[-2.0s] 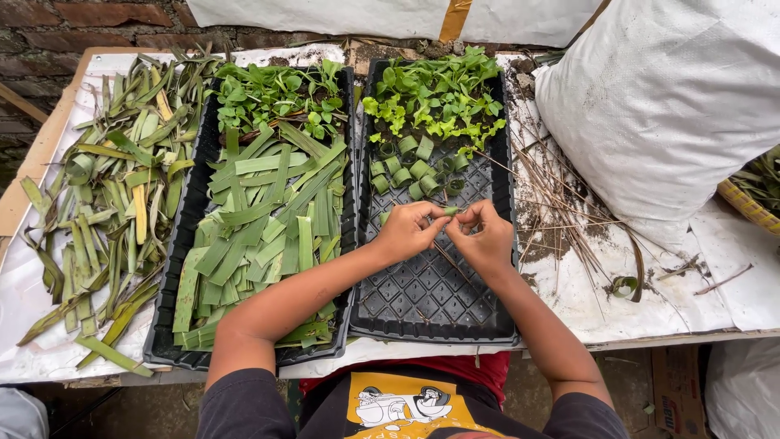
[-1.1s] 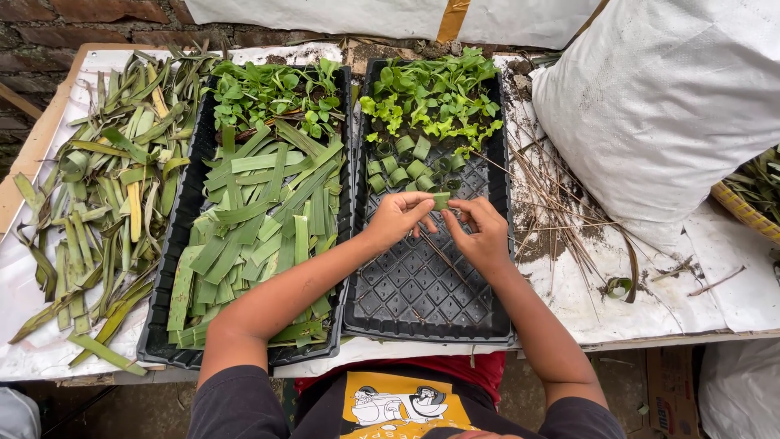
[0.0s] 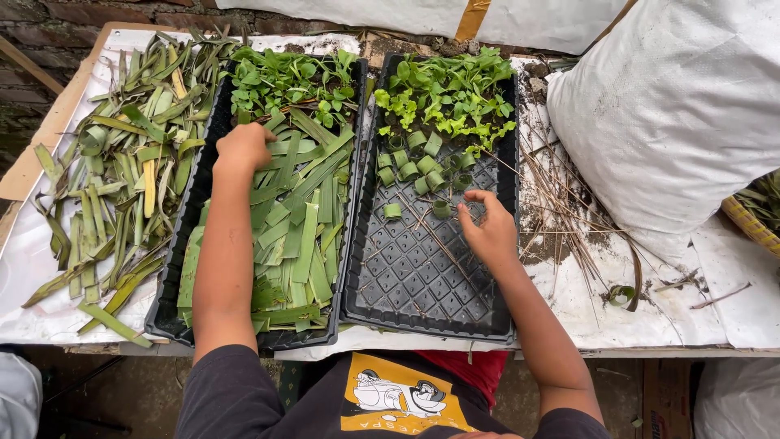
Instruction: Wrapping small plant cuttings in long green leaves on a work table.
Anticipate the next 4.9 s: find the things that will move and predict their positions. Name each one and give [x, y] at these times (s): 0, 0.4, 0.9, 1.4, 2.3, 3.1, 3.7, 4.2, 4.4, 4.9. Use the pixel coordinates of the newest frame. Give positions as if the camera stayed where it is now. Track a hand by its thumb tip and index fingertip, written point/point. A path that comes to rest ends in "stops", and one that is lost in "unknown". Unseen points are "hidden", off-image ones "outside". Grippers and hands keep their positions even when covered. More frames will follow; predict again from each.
green leaf strip: hidden hidden hidden hidden [451, 248] [442, 205] [439, 207] [438, 207] [447, 170] [429, 209]
left hand: [265, 154]/[274, 143] [288, 147]/[283, 147] [278, 146]/[281, 139] [297, 161]/[294, 162] [452, 252]/[453, 226] [444, 205]/[463, 189] [444, 208]/[452, 187] [441, 203]/[451, 185] [410, 168]/[461, 205] [435, 196]/[460, 199]
right hand: [463, 206]/[468, 197] [448, 223]/[446, 220] [452, 222]/[439, 208] [450, 221]/[439, 212] [471, 207]/[458, 198] [449, 235]/[434, 230] [442, 234]/[443, 258] [444, 233]/[435, 252] [445, 226]/[434, 232] [451, 218]/[445, 224]

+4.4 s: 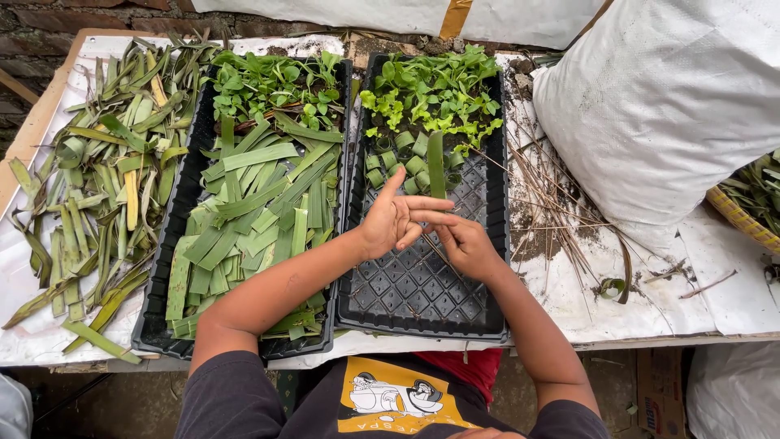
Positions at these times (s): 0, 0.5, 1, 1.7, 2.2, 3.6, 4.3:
green leaf strip: [436, 168] [420, 209] [421, 221] [440, 233] [443, 233] [420, 250] [434, 221]
wide pale green leaf strip: [260, 155] [260, 155] [260, 155] [260, 155] [261, 155] [253, 172] [253, 172]
left hand: [399, 168]/[452, 203] [424, 196]/[450, 198] [403, 241]/[430, 199] [246, 162]/[219, 162] [246, 160]/[245, 149] [417, 232]/[425, 244] [431, 230]/[443, 224]
right hand: [437, 224]/[426, 231] [442, 217]/[436, 223] [422, 231]/[419, 233] [417, 231]/[408, 230] [418, 226]/[410, 228] [423, 239]/[424, 208] [443, 204]/[434, 199]

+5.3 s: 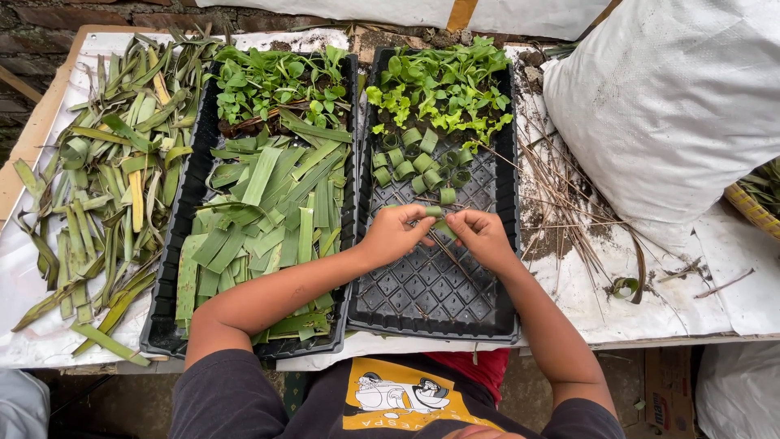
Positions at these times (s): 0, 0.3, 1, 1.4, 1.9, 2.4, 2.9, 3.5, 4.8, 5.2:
green leaf strip: [438, 219] [427, 223] [447, 222] [446, 215] [446, 225] [443, 220] [457, 216] [438, 224] stops
left hand: [431, 221]/[439, 219] [424, 204]/[425, 196] [435, 237]/[448, 228] [438, 230]/[446, 233] [432, 232]/[442, 234] [427, 237]/[442, 234] [438, 238]/[452, 226] [437, 221]/[444, 218] [435, 227]/[445, 207] [437, 227]/[444, 208]
right hand: [450, 214]/[447, 232] [436, 232]/[436, 243] [454, 208]/[452, 231] [447, 219]/[451, 202] [452, 215]/[448, 209] [445, 220]/[458, 205] [457, 211]/[472, 198] [442, 224]/[450, 217] [445, 223]/[448, 214] [445, 228]/[450, 209]

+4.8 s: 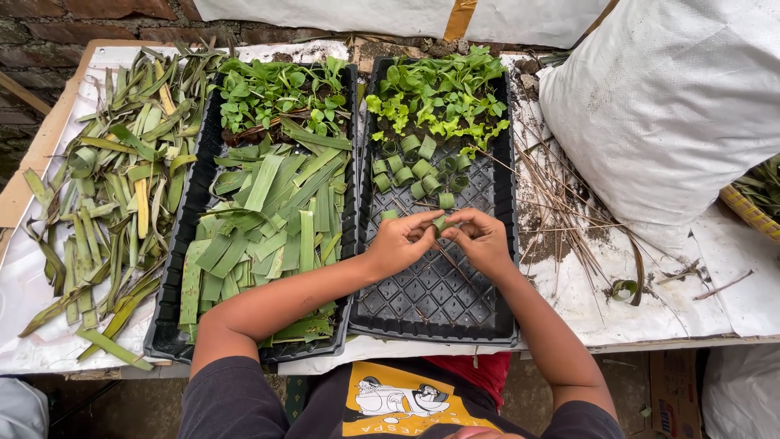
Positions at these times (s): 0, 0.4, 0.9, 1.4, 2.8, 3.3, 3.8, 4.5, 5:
green leaf strip: [440, 224] [440, 227] [446, 223] [457, 212] [455, 211] [446, 219] [441, 221] stops
left hand: [432, 230]/[442, 210] [434, 230]/[440, 212] [436, 234]/[435, 229] [436, 221]/[440, 206] [439, 229]/[442, 211] [438, 230]/[443, 218] stops
right hand: [441, 226]/[444, 217] [442, 231]/[447, 212] [448, 226]/[453, 214] [455, 219]/[466, 206] [454, 219]/[463, 210] [443, 228]/[454, 221] [455, 220]/[454, 209] [454, 217]/[451, 212] [449, 225]/[449, 219]

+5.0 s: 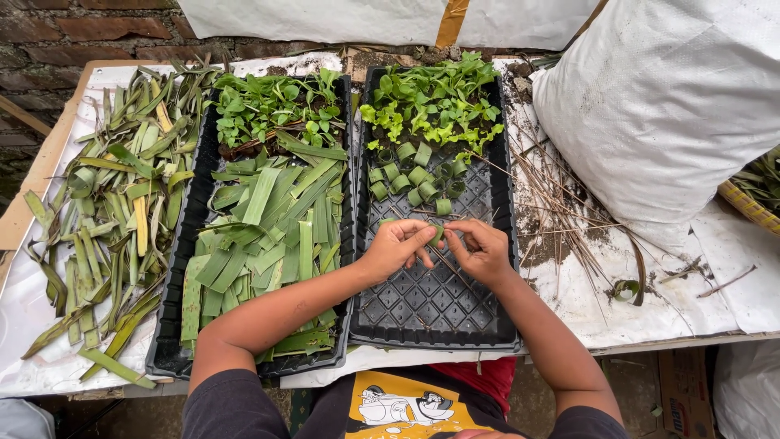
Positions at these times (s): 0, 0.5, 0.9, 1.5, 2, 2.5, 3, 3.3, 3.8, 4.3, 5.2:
thin brown stick: hidden [455, 220] hidden hidden hidden [484, 243] [486, 241] [486, 240] [492, 232] [492, 229] [491, 237]
left hand: [433, 229]/[440, 228] [425, 225]/[433, 227] [435, 231]/[442, 231] [428, 225]/[437, 223] [431, 233]/[437, 222] [431, 246]/[439, 239] [427, 236]/[437, 230] [427, 232]/[437, 226] stops
right hand: [446, 232]/[446, 226] [451, 232]/[451, 214] [448, 235]/[445, 231] [443, 231]/[444, 233] [443, 232]/[444, 234] [440, 243]/[440, 245] [443, 232]/[439, 231] stops

